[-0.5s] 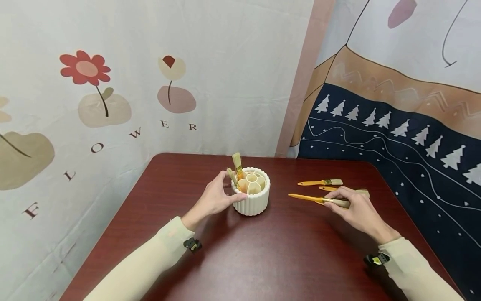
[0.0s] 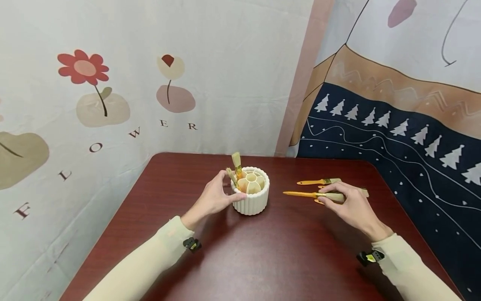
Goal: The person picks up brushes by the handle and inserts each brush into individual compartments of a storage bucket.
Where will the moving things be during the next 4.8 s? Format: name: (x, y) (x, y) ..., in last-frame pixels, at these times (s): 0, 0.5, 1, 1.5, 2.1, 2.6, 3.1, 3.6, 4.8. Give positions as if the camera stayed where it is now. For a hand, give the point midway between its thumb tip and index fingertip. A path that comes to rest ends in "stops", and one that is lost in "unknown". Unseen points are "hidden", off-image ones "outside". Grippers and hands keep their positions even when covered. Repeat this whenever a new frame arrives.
orange-handled paintbrush: (314, 195) (310, 191) (303, 181) (295, 178) (286, 176) (277, 174) (270, 176) (263, 180) (251, 186)
right hand: (314, 198) (309, 191) (300, 179) (291, 173) (281, 172) (272, 173) (263, 177) (255, 181) (245, 190)

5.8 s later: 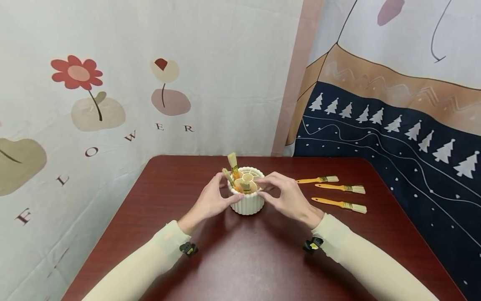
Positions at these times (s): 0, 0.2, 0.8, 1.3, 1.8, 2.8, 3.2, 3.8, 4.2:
orange-handled paintbrush: (340, 204) (340, 204) (340, 204) (340, 204) (340, 204) (337, 204) (337, 203) (337, 200) (329, 197)
right hand: (251, 189) (259, 189) (281, 189) (298, 191) (310, 197) (334, 206) (335, 207) (333, 203) (326, 200)

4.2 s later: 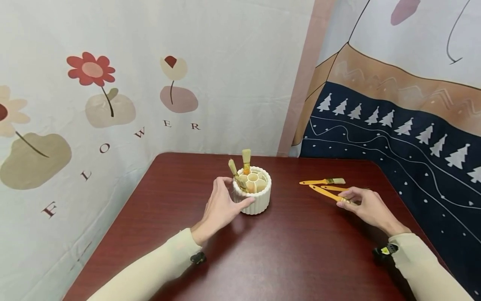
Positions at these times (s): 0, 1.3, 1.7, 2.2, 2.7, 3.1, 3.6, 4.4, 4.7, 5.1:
orange-handled paintbrush: (335, 197) (314, 187) (308, 183) (303, 182) (296, 181) (289, 179) (277, 174) (262, 179) (259, 180) (257, 182)
right hand: (332, 201) (312, 188) (306, 184) (298, 179) (290, 176) (282, 176) (269, 176) (255, 180) (253, 183) (251, 185)

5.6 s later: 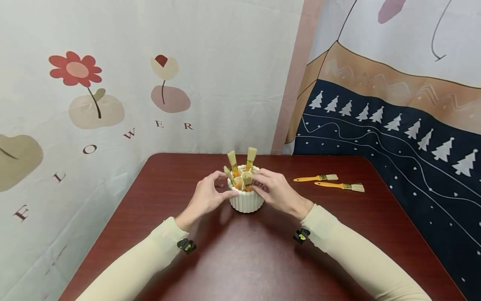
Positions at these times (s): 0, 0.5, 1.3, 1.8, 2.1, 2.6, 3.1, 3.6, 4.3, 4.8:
orange-handled paintbrush: (248, 181) (249, 182) (249, 183) (249, 185) (237, 182) stops
right hand: (242, 186) (242, 188) (240, 190) (240, 190) (243, 190) (258, 190) (273, 188) (289, 185) (315, 182) (325, 185)

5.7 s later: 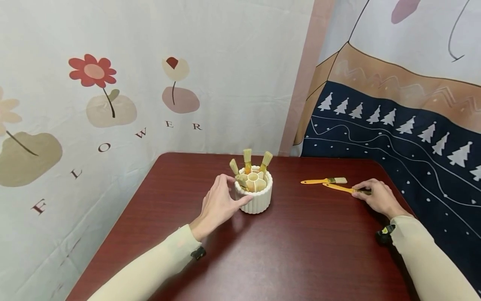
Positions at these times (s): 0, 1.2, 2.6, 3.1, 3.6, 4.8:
orange-handled paintbrush: (348, 190) (334, 180) (315, 181) (306, 181) (298, 179) (273, 173)
right hand: (347, 193) (332, 182) (312, 180) (303, 181) (296, 180) (268, 176)

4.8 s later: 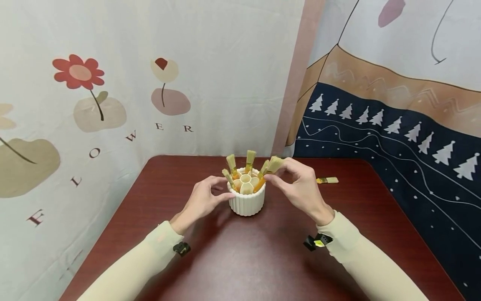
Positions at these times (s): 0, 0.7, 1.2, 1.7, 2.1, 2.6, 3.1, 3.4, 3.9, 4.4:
orange-handled paintbrush: (267, 174) (253, 179) (248, 182) (243, 184) stops
right hand: (261, 178) (249, 182) (243, 184) (240, 189) (239, 193) (240, 194) (241, 196) (241, 195) (253, 195) (270, 192)

